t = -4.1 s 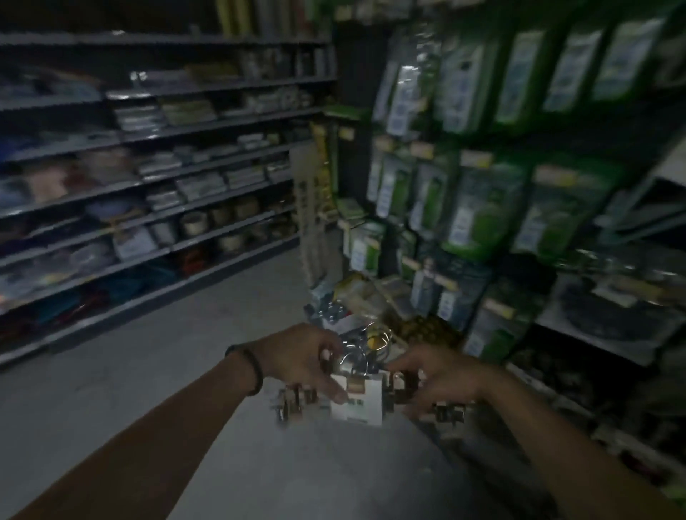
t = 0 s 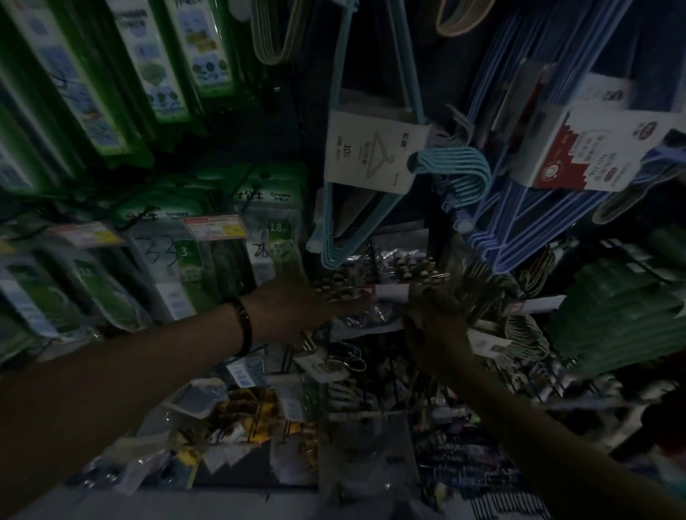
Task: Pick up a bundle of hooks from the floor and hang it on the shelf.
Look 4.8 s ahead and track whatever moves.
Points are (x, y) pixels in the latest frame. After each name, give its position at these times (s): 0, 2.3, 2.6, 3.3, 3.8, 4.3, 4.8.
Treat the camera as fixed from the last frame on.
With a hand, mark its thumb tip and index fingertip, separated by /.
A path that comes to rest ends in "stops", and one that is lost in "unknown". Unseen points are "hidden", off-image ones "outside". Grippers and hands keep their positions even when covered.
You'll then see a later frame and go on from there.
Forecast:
left hand: (307, 332)/(360, 302) (330, 340)/(349, 296) outside unknown
right hand: (406, 313)/(405, 299) (390, 337)/(396, 333) (314, 497)/(309, 492) unknown

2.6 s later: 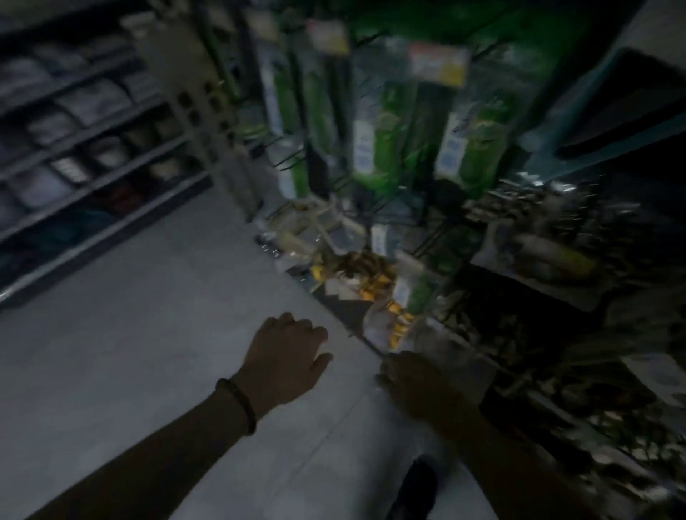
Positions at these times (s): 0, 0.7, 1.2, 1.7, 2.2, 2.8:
left hand: (332, 349)/(329, 331) outside outside outside outside outside
right hand: (381, 354)/(379, 349) outside outside outside outside outside

